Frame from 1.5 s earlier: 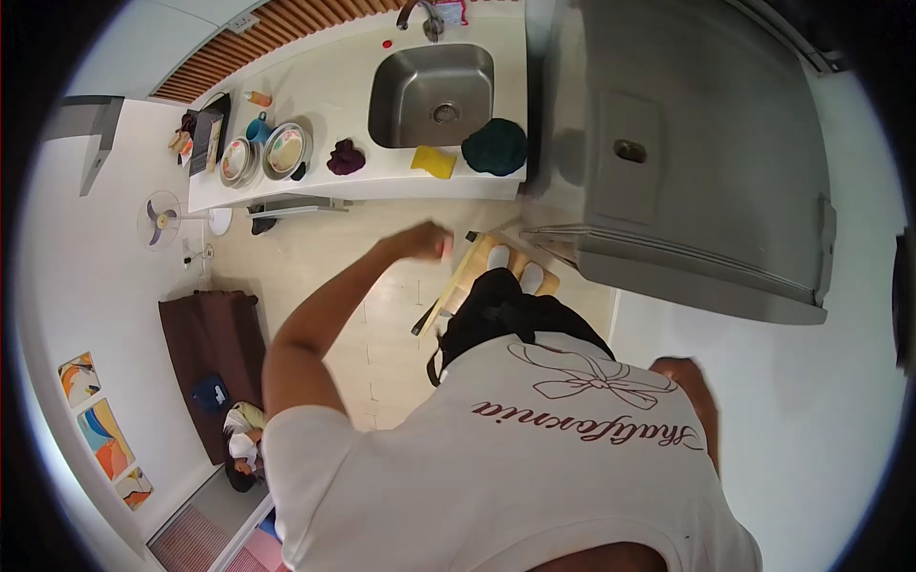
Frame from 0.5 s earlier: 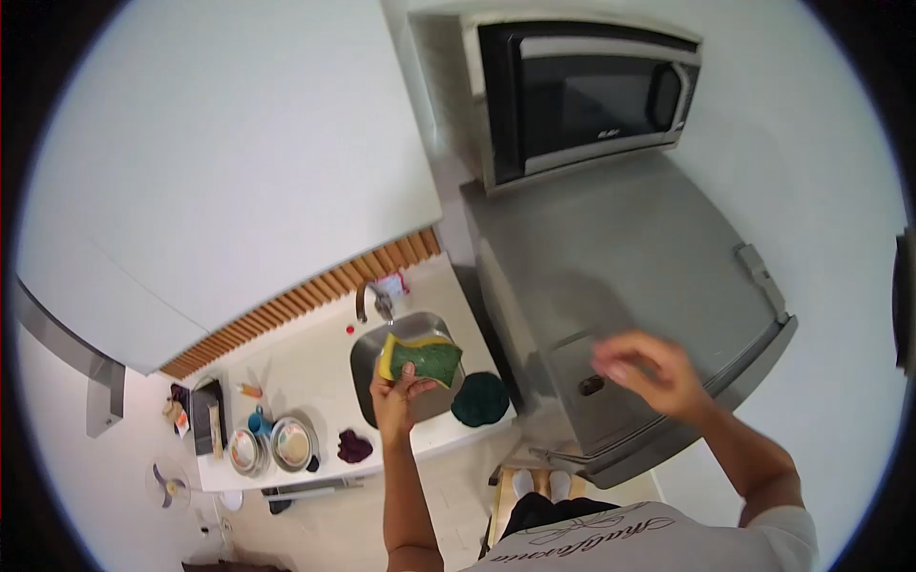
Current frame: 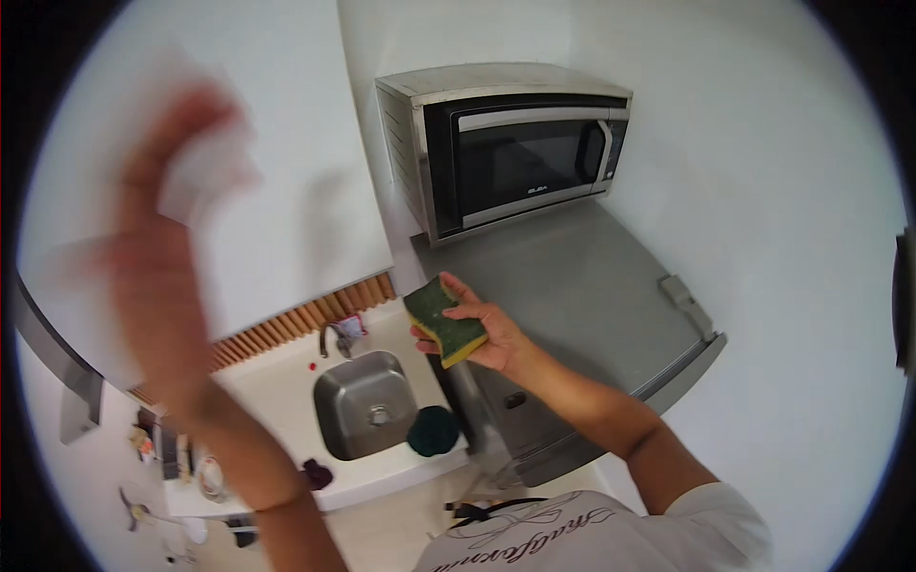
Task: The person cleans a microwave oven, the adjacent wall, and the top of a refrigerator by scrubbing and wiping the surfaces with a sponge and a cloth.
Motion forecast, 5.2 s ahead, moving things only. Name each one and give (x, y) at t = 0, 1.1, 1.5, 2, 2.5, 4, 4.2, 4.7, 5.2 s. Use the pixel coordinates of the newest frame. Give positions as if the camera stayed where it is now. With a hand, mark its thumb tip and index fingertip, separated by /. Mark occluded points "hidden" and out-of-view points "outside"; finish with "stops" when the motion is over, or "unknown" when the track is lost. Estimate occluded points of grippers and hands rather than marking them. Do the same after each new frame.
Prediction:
yellow and green sponge: (445, 320) (385, 337) (364, 343) (342, 328) (411, 292) (532, 301) (535, 301) (533, 276) (452, 74)

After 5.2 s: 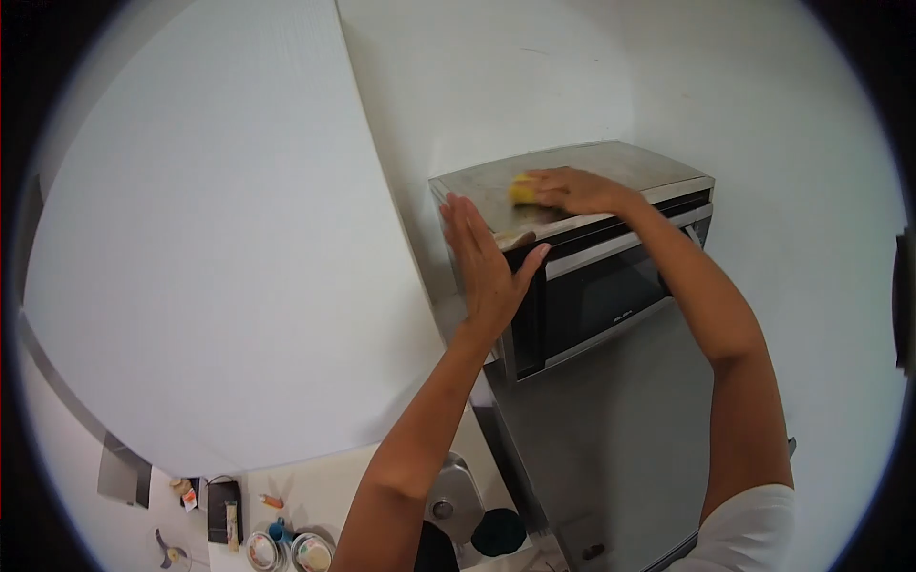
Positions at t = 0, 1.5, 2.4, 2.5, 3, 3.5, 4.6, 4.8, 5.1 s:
yellow and green sponge: (527, 190) (605, 149) (575, 170) (487, 206) (655, 151) (630, 143) (593, 182) (684, 167) (542, 205)
left hand: (540, 241)/(465, 196) (512, 238)/(497, 229) (502, 254)/(472, 206) (502, 257)/(471, 208) (498, 262)/(469, 208) (496, 270)/(482, 224) (503, 277)/(459, 226) (504, 277)/(463, 226) unknown
right hand: (542, 193)/(528, 180) (590, 153)/(591, 153) (590, 196)/(573, 180) (522, 226)/(497, 205) (645, 154)/(649, 151) (627, 149)/(620, 148) (636, 203)/(597, 184) (686, 173)/(672, 165) (593, 236)/(559, 206)

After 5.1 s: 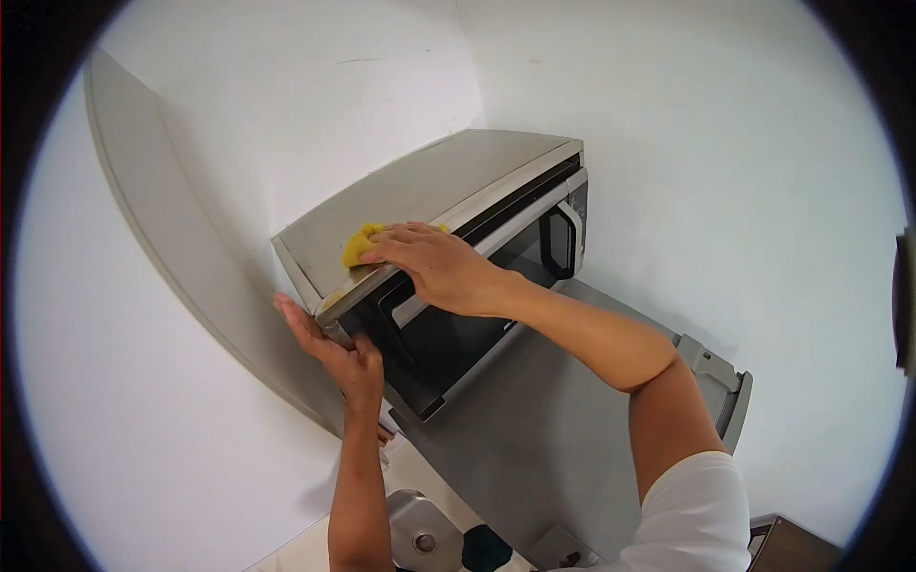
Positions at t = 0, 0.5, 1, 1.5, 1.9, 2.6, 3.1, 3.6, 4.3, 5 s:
yellow and green sponge: (366, 245) (510, 129) (355, 181) (421, 178) (259, 253) (320, 283) (361, 303) (318, 355) (354, 255) (381, 181)
right hand: (438, 258)/(386, 239) (515, 137)/(514, 134) (367, 184)/(357, 185) (425, 181)/(422, 177) (271, 251)/(270, 258) (304, 297)/(304, 297) (369, 371)/(355, 361) (341, 394)/(320, 388) (409, 265)/(367, 247) (388, 198)/(376, 196)

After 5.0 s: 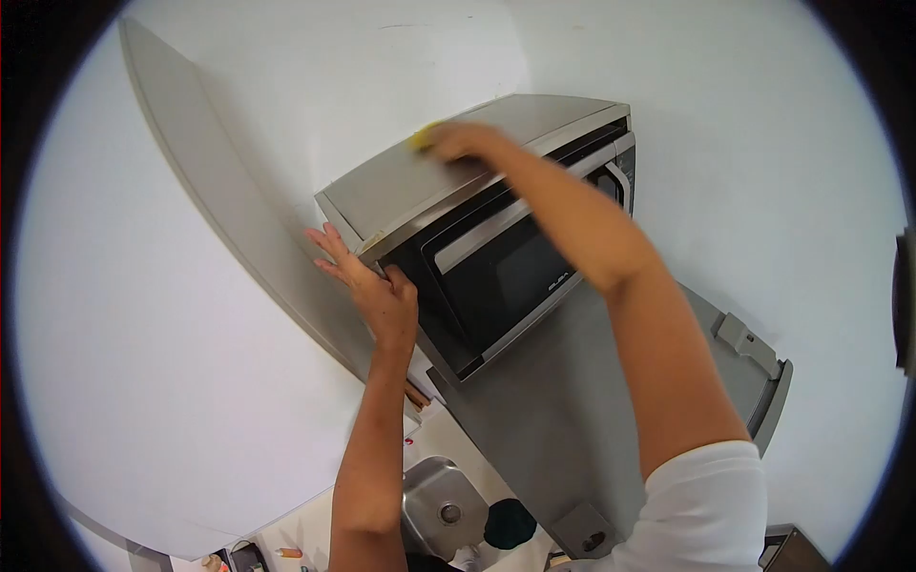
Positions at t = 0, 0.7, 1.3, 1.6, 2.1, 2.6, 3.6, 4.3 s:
yellow and green sponge: (425, 139) (460, 115) (570, 96) (424, 161) (592, 95) (447, 168) (373, 200) (436, 493)
left hand: (381, 268)/(323, 221) (388, 274)/(324, 228) (384, 278)/(329, 229) (387, 279)/(332, 229) (387, 278)/(338, 228) (389, 279)/(322, 238) (449, 522)/(424, 506) (357, 555)/(351, 548)
right hand: (432, 154)/(420, 153) (455, 123)/(464, 120) (555, 104)/(536, 96) (463, 178)/(427, 170) (598, 103)/(597, 91) (491, 176)/(451, 161) (391, 198)/(369, 188) (433, 485)/(419, 470)

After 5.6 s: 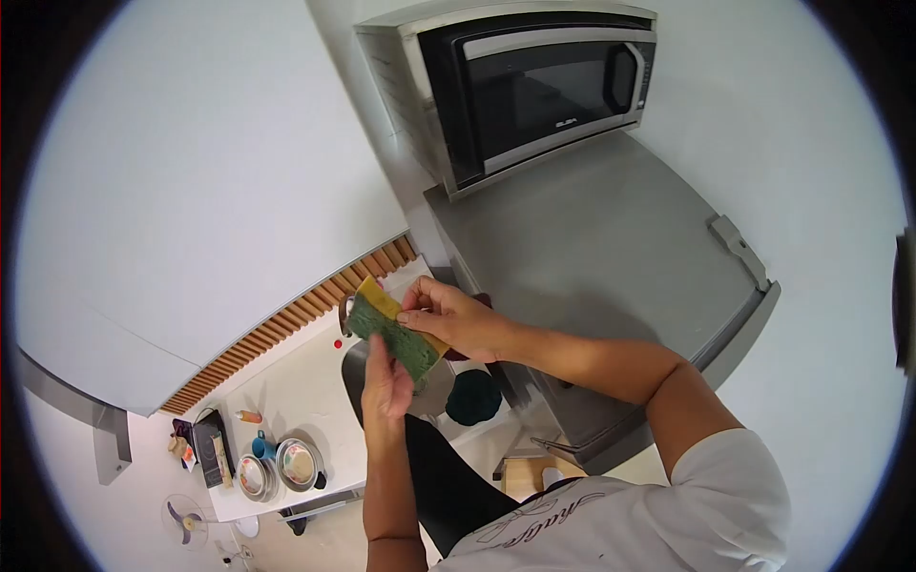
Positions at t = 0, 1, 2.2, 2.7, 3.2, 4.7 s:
yellow and green sponge: (396, 330) (470, 119) (483, 116) (481, 116) (480, 116) (439, 77)
maroon cloth: (479, 305) outside outside outside outside (439, 8)
left hand: (380, 332)/(397, 318) (476, 113)/(479, 105) (466, 125)/(457, 109) (462, 121)/(458, 110) (471, 125)/(456, 112) (438, 79)/(425, 62)
right hand: (405, 316)/(397, 307) outside outside outside outside (661, 337)/(669, 318)

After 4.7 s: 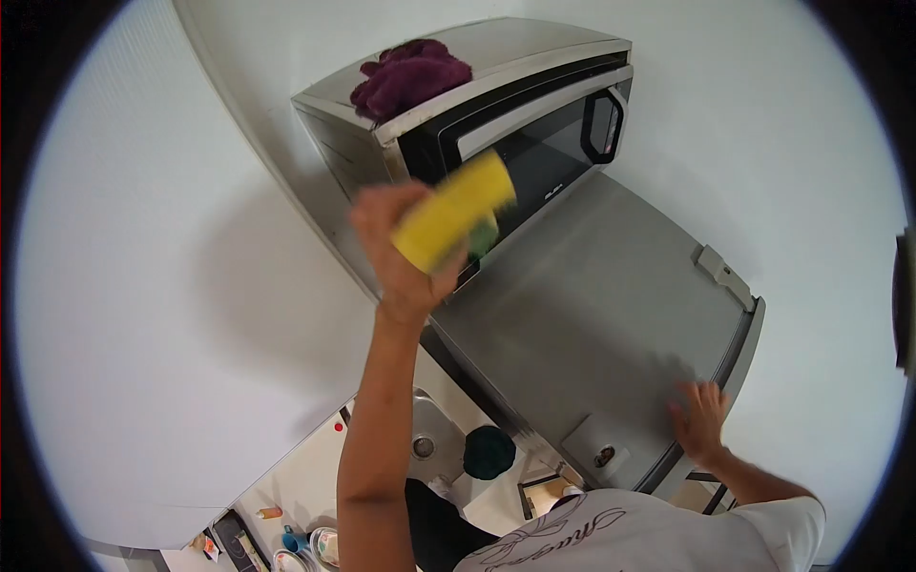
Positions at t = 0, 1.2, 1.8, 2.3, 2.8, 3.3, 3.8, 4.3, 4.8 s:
yellow and green sponge: (454, 212) (366, 236) (417, 169) (422, 157) (435, 175) (408, 76) (436, 60) stops
maroon cloth: (409, 79) (409, 79) (409, 79) (409, 79) (409, 79) (404, 28) outside outside outside
left hand: (453, 216)/(431, 190) (399, 220)/(371, 216) (428, 165)/(406, 145) (436, 161)/(409, 133) (451, 171)/(425, 139) (419, 80)/(398, 73) (442, 59)/(416, 70) (442, 67)/(412, 62) (445, 66)/(421, 62)
right hand: (676, 401)/(681, 383) (695, 423)/(705, 406) (693, 425)/(704, 408) (692, 423)/(703, 407) (683, 223)/(687, 216) outside/(437, 15) outside outside outside

